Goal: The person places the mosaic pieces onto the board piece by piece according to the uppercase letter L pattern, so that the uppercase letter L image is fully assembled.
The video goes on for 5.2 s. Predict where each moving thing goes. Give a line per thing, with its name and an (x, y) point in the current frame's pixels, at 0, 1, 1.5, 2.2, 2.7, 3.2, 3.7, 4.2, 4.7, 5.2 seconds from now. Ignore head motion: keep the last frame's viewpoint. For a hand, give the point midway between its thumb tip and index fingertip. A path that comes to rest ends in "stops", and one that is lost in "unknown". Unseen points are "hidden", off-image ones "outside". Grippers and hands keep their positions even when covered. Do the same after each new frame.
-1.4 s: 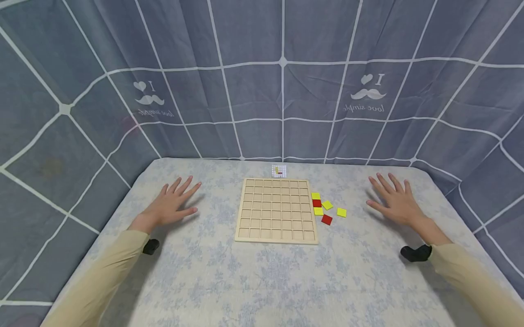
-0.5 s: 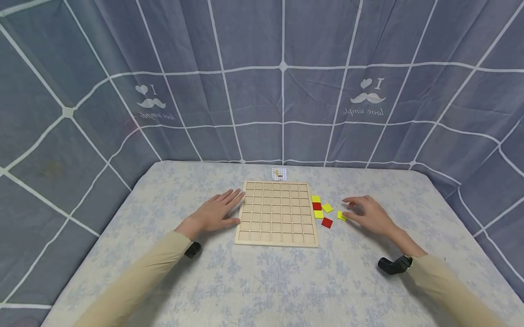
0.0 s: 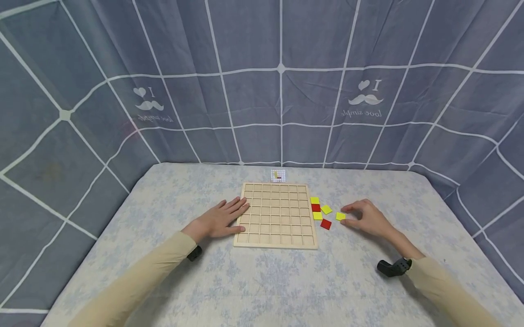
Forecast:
yellow square tile: (341, 216) (341, 215) (338, 209) (318, 194) (297, 186) (276, 187) (267, 192) stops
right hand: (340, 217) (341, 219) (339, 212) (318, 197) (296, 189) (276, 189) (266, 194) (265, 196) (264, 196) (273, 187)

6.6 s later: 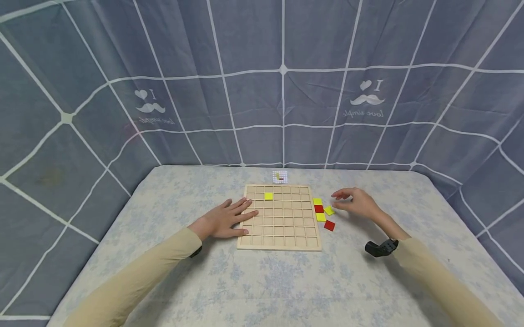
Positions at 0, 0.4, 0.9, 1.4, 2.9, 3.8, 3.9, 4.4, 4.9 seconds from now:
yellow square tile: (329, 211) (329, 211) (330, 212) (331, 212) (301, 203) (270, 203) stops
right hand: (330, 202) (329, 210) (330, 213) (332, 215) (302, 205) (269, 204) stops

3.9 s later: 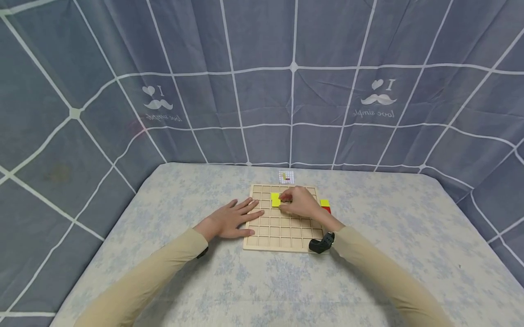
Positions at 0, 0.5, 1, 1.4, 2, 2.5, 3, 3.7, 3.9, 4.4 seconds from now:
right hand: (276, 204) (275, 205) (274, 205) (276, 204) (300, 197) (322, 198) (328, 203) stops

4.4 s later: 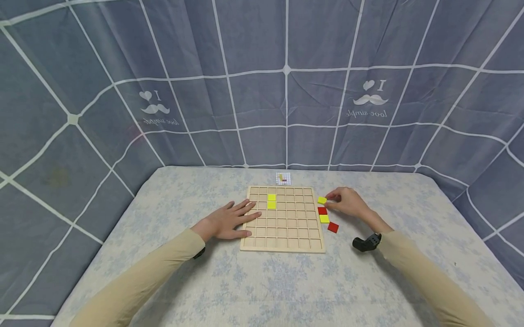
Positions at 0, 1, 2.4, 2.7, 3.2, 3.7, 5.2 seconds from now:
yellow square tile: (322, 200) (309, 197) (273, 210) stops
right hand: (323, 203) (310, 200) (274, 212) stops

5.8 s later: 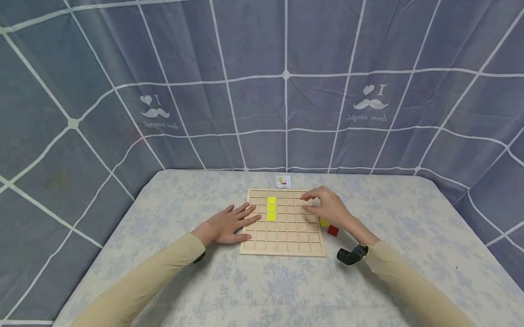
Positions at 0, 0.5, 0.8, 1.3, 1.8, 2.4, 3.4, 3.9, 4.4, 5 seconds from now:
yellow square tile: (324, 223) (324, 223) (324, 223) (324, 222) (324, 222) (326, 221) (294, 217) (276, 222) (271, 226) (271, 226)
right hand: (300, 204) (322, 210) (326, 221) (326, 224) (326, 224) (328, 223) (296, 221) (277, 225) (272, 228) (272, 228)

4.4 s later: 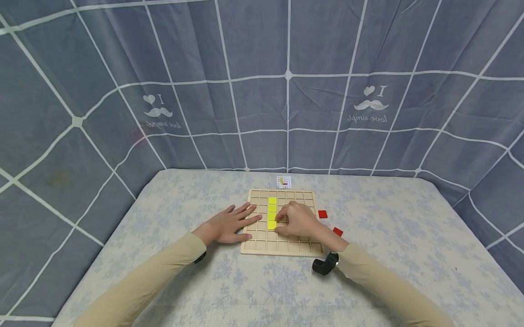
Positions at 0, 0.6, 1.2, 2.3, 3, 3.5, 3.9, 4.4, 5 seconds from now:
red square tile: (323, 214) (323, 214) (323, 214) (323, 214) (323, 213) (324, 211) (320, 210) (307, 213) (290, 217)
right hand: (273, 227) (273, 228) (287, 217) (325, 212) (324, 216) (325, 213) (322, 212) (307, 216) (291, 220)

